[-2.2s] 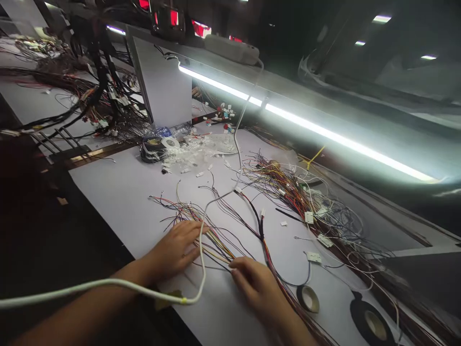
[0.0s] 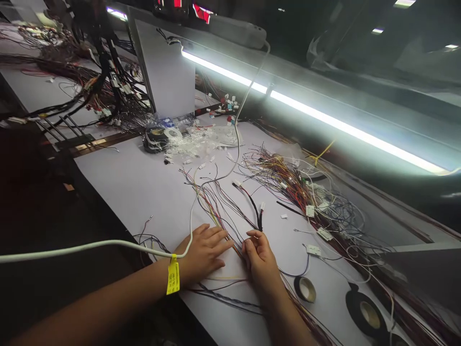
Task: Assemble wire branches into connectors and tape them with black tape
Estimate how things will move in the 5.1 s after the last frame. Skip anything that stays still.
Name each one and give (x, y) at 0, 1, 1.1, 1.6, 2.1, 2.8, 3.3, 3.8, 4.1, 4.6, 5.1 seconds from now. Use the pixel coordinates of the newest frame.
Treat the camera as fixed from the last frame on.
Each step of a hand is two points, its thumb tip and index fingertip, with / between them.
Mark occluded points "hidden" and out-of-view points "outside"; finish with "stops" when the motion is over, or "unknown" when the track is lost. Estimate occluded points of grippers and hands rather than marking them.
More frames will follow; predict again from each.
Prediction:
multicolored wire harness: (259, 231) (260, 236) (262, 236) (261, 239) (263, 241) (264, 242) (258, 236) (262, 238) (265, 238) (267, 239) (269, 238)
left hand: (223, 257)/(228, 245) (155, 194)/(166, 186) (146, 189)/(156, 187) (182, 270)/(187, 273) (224, 231)/(229, 232) (218, 226)/(222, 226) (220, 219)/(222, 221) (261, 223)/(256, 228) (254, 221)/(255, 223) (247, 220)/(249, 222) (251, 224)/(251, 227)
right hand: (249, 239)/(246, 236) (254, 244)/(247, 240) (254, 245)/(247, 241) (243, 255)/(236, 249) (237, 261)/(231, 263) (264, 242)/(261, 235) (261, 236)/(260, 223) (263, 235)/(266, 226) (266, 234)/(270, 227) (268, 234)/(273, 228) (270, 233)/(274, 229)

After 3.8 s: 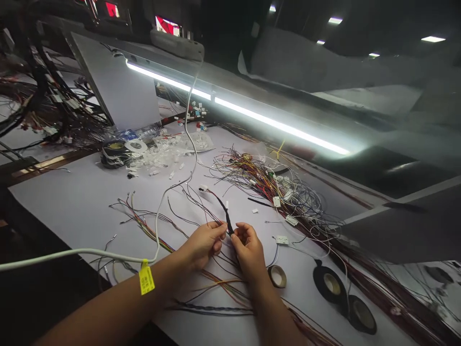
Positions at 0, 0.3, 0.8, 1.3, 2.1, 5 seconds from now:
multicolored wire harness: (232, 237) (235, 237) (237, 237) (238, 236) (219, 238) (231, 241)
left hand: (228, 224)/(225, 228) (223, 223)/(225, 224) (217, 222)/(220, 224) (219, 226)/(220, 229) (170, 189)/(173, 189) (216, 218)/(207, 221)
right hand: (233, 235)/(237, 225) (236, 233)/(240, 226) (238, 232)/(243, 226) (239, 232)/(245, 226) (184, 227)/(180, 209) (361, 199)/(347, 194)

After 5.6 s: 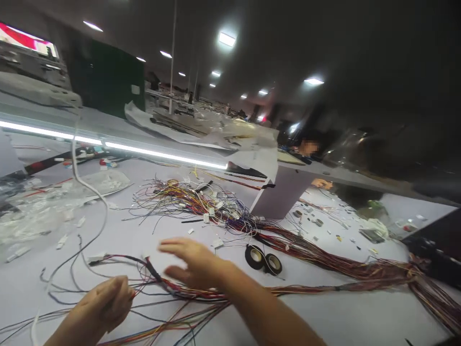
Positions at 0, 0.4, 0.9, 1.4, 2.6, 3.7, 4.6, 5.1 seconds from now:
multicolored wire harness: (164, 284) (177, 292) (156, 275) (154, 284) (154, 289) (149, 293) (148, 293) (157, 295)
right hand: (165, 276)/(157, 252) (125, 263)/(122, 252) (151, 239)/(140, 248) (141, 258)/(138, 258) (143, 258)/(142, 263) (139, 267)/(138, 270) (140, 262)/(134, 265) (140, 269)/(136, 266)

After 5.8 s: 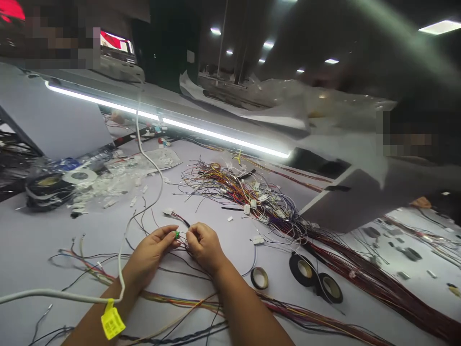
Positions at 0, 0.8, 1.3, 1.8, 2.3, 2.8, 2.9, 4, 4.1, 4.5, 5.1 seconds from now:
multicolored wire harness: (202, 272) (192, 271) (192, 273) (191, 272) (188, 273) (188, 272) (188, 272) (194, 266) (197, 271) (203, 274) (196, 275)
green connector: (177, 234) (175, 238) (175, 237) (176, 237) (178, 237) (175, 235) (173, 232) (102, 222) (106, 220) (108, 223) (113, 224)
large black tape roll: (303, 269) (303, 269) (303, 269) (303, 269) (303, 269) (303, 269) (303, 269) (303, 269) (303, 269) (301, 271) (249, 240)
left hand: (178, 234)/(178, 227) (175, 235)/(178, 231) (174, 234)/(177, 232) (174, 236)/(178, 231) (176, 237)/(181, 235) (174, 234)/(178, 228) (172, 234)/(177, 226) (119, 224)/(116, 222) (122, 225)/(118, 222) (126, 228)/(122, 220) (126, 231)/(122, 227)
right hand: (188, 234)/(185, 238) (186, 238)/(184, 242) (185, 239)/(182, 243) (184, 239)/(182, 243) (184, 240)/(180, 243) (182, 236)/(179, 238) (182, 233)/(178, 235) (201, 282)/(193, 265) (249, 279)/(238, 271) (308, 272)/(301, 265) (256, 260)/(248, 248)

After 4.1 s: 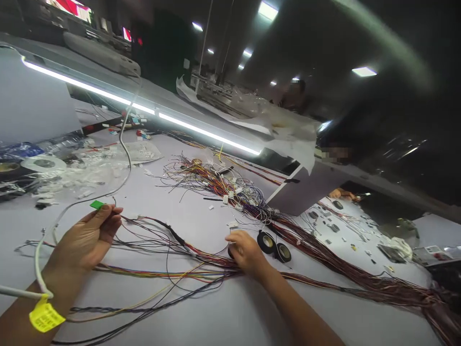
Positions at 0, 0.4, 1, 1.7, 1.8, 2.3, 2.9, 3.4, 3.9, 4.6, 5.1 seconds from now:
multicolored wire harness: (186, 247) (191, 249) (186, 249) (172, 248) (172, 247) (165, 259) (165, 256) (165, 258) (160, 250) (157, 262) (171, 250)
green connector: (97, 205) (100, 207) (107, 207) (106, 220) (105, 222) (98, 218) (99, 218) (91, 214) (85, 208) (134, 187) (101, 205)
large black tape roll: (267, 242) (266, 242) (230, 219) (143, 213) (144, 213) (110, 246) (122, 232) (148, 221) (158, 219) (129, 254) (170, 221)
left hand: (112, 210)/(110, 207) (117, 213)/(114, 205) (120, 215)/(116, 210) (126, 225)/(127, 218) (126, 226)/(125, 222) (114, 222)/(114, 222) (115, 218)/(120, 219) (107, 215)/(115, 213) (108, 205)/(114, 207) (142, 212)/(144, 212) (136, 216)/(143, 214)
right hand: (229, 247)/(221, 242) (271, 241)/(267, 238) (235, 233)/(229, 225) (152, 223)/(140, 216) (152, 224)/(138, 214) (129, 233)/(125, 208) (147, 221)/(150, 208) (153, 221)/(153, 210) (154, 223)/(153, 213) (156, 246)/(140, 236) (173, 222)/(177, 210)

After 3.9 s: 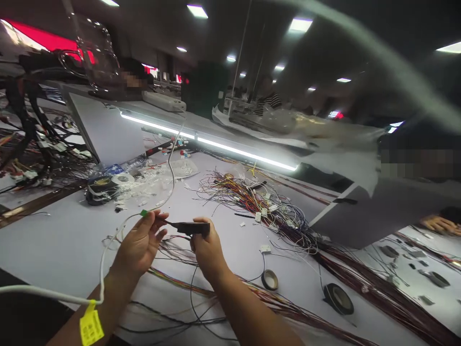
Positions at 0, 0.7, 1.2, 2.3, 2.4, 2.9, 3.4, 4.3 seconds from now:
multicolored wire harness: (194, 259) (191, 271) (203, 262) (212, 275) (213, 275) (221, 272) (212, 276) (218, 280)
green connector: (144, 213) (177, 199) (155, 212) (214, 190) (206, 186) (254, 214) (196, 194) (214, 181)
large black tape roll: (194, 229) (169, 259) (202, 232) (207, 252) (204, 252) (205, 258) (218, 254) (212, 261)
left hand: (159, 213)/(162, 214) (182, 221)/(184, 221) (177, 224)/(183, 223) (210, 222)/(211, 229) (207, 219)/(211, 225) (224, 225)/(223, 231) (209, 231)/(214, 238) (217, 230)/(217, 237)
right hand: (190, 233)/(190, 222) (192, 255)/(179, 243) (206, 234)/(210, 222) (211, 250)/(212, 235) (211, 252)/(212, 238) (216, 248)/(217, 229) (218, 252)/(218, 244) (218, 257)/(215, 250)

